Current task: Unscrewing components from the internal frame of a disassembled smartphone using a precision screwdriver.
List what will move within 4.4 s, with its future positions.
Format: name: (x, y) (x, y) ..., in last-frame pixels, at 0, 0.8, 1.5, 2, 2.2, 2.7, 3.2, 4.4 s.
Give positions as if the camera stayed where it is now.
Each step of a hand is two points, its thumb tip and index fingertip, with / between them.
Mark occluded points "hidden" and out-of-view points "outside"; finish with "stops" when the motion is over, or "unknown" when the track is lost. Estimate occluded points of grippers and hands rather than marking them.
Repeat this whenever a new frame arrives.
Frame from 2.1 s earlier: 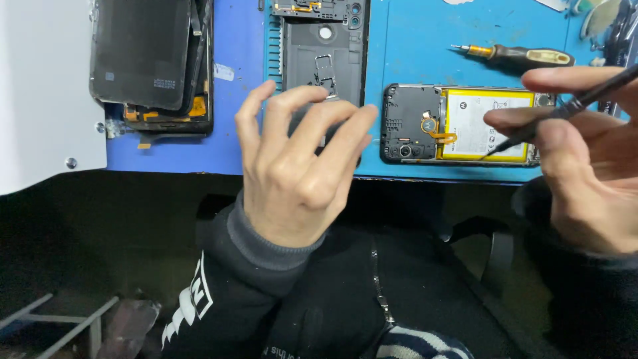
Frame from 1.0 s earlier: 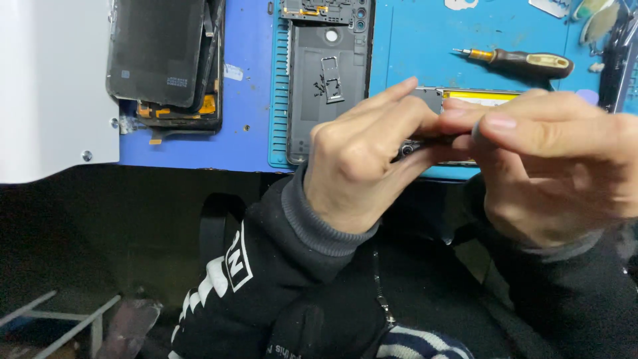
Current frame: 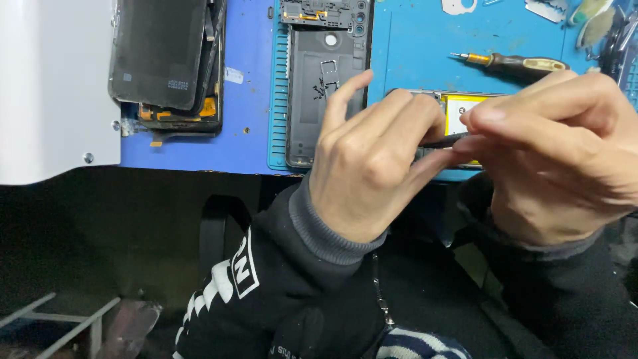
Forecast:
slim gray metal precision screwdriver: (447, 141) (469, 134) (467, 126) (514, 57) (468, 75) (461, 79) stops
brown-handled screwdriver with orange collar: (512, 64) (512, 64) (512, 64) (512, 64) (512, 64) (519, 66) (500, 158) (520, 63)
left hand: (449, 148)/(442, 123) (409, 167)/(408, 135) (409, 167)/(411, 130) (412, 168)/(412, 134) (410, 171)/(410, 133) (402, 172)/(405, 135) (398, 174)/(400, 137) (306, 116)/(308, 93)
right hand: (468, 140)/(486, 108) (489, 126)/(515, 93) (491, 119)/(508, 82) (563, 89)/(571, 82) (500, 77)/(519, 74) (546, 89)/(544, 63) (501, 168)/(514, 138) (519, 98)/(511, 77)

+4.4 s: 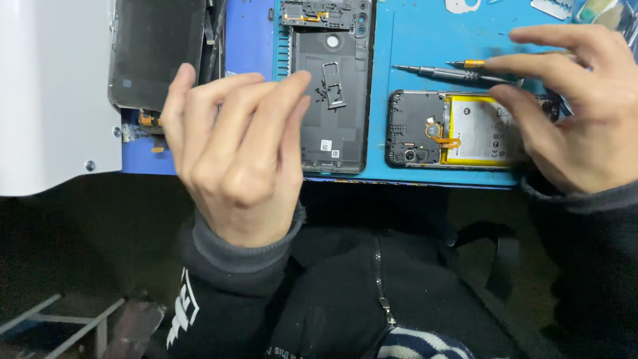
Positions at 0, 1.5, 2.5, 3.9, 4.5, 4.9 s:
slim gray metal precision screwdriver: (459, 75) (510, 144) (434, 155) (452, 137) (459, 128) (474, 125)
left hand: (300, 110)/(300, 87) (392, 175)/(395, 132) (448, 150)/(413, 134) (407, 143)/(412, 136) (416, 134)/(410, 131) (419, 137)/(412, 132)
right hand: (517, 89)/(509, 67) (500, 129)/(533, 112) (460, 158)/(488, 144) (482, 148)/(480, 107) (493, 122)/(502, 82) (492, 139)/(521, 90)

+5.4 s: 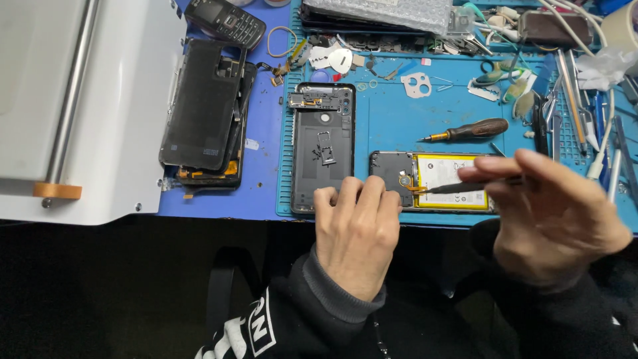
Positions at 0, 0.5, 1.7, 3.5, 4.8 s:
slim gray metal precision screwdriver: (469, 186) (431, 121) (411, 130) (478, 184) (418, 187)
brown-handled screwdriver with orange collar: (465, 132) (465, 132) (453, 146) (456, 139) (456, 139)
left hand: (393, 204)/(388, 207) (390, 207)/(384, 210) (306, 166)/(301, 163) (369, 214)/(373, 196) (406, 206)/(411, 181)
right hand: (489, 188)/(513, 151) (458, 120)/(476, 110) (452, 154)/(449, 141) (517, 184)/(516, 165) (423, 200)/(444, 185)

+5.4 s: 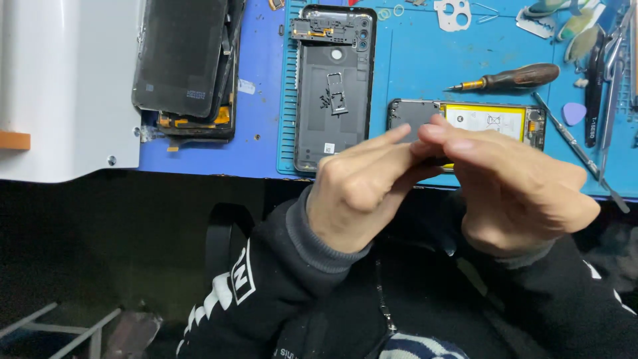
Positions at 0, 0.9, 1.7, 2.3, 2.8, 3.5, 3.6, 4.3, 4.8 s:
slim gray metal precision screwdriver: (437, 160) (448, 144) (445, 156) (452, 140) (452, 132) (532, 117) (539, 117) (545, 115) (506, 133)
left hand: (421, 168)/(429, 142) (374, 151)/(383, 121) (374, 167)/(377, 159) (369, 167)/(371, 156) (367, 166)/(373, 160) (392, 168)/(381, 169) (401, 169)/(390, 168) (310, 90)/(308, 94) (347, 160)/(343, 152)
right hand: (446, 145)/(451, 131) (451, 150)/(455, 115) (466, 145)/(481, 119) (464, 134)/(464, 105) (474, 119)/(474, 93) (551, 127)/(597, 79) (560, 121)/(579, 94) (597, 111)/(577, 84) (546, 128)/(548, 112)

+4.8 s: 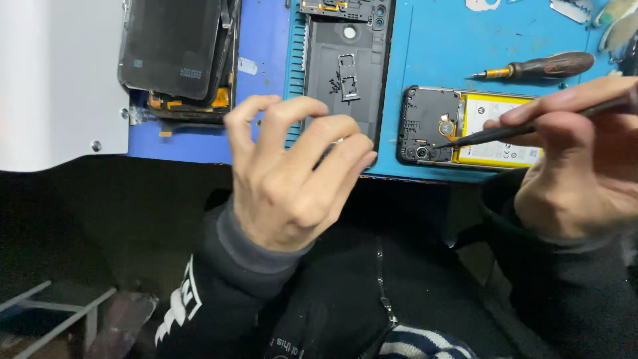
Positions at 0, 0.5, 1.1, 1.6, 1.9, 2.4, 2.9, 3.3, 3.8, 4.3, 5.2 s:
slim gray metal precision screwdriver: (533, 126) (487, 130) (443, 140) (445, 133) (458, 119) (448, 134) (456, 119) (448, 132) (460, 116) (482, 116) (511, 67)
left hand: (362, 147)/(360, 138) (366, 155)/(383, 139) (453, 149)/(435, 112) (434, 145)/(424, 122) (385, 135)/(399, 118) (395, 143)/(392, 142) (399, 142)/(399, 133) (400, 143)/(399, 138) (398, 145)/(397, 138) (398, 143)/(391, 148) (370, 133)/(388, 102)
right hand: (577, 122)/(581, 105) (502, 123)/(571, 95) (474, 122)/(480, 119) (448, 134)/(460, 95) (468, 116)/(482, 91) (471, 124)/(493, 94) (475, 119)/(477, 77) (474, 124)/(495, 87) (478, 116)/(482, 66) (514, 109)/(540, 81) (556, 56)/(560, 55)

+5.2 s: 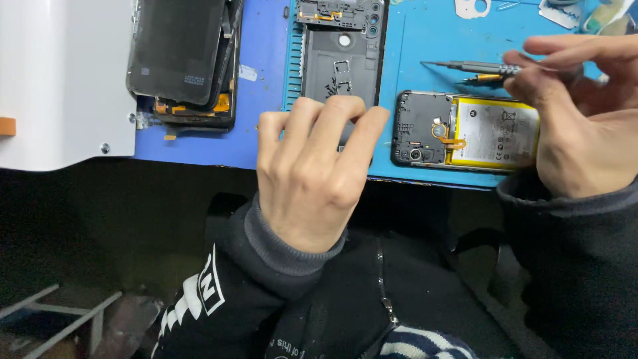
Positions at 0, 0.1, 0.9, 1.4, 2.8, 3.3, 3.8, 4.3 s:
slim gray metal precision screwdriver: (498, 69) (502, 64) (493, 68) (493, 68) (493, 68) (493, 68) (504, 100) (516, 135)
brown-handled screwdriver with orange collar: (508, 78) (508, 78) (516, 84) (514, 150) (519, 63) (510, 54) stops
left hand: (362, 136)/(378, 105) (363, 142)/(379, 114) (362, 147)/(390, 101) (357, 150)/(379, 123) (320, 123)/(331, 109) (300, 122)/(323, 88) (321, 117)/(344, 74) (363, 136)/(371, 92)
right hand: (541, 57)/(546, 56) (526, 71)/(538, 57) (556, 90)/(540, 68) (526, 149)/(528, 120) (541, 89)/(557, 70) (512, 82)/(499, 55) unknown

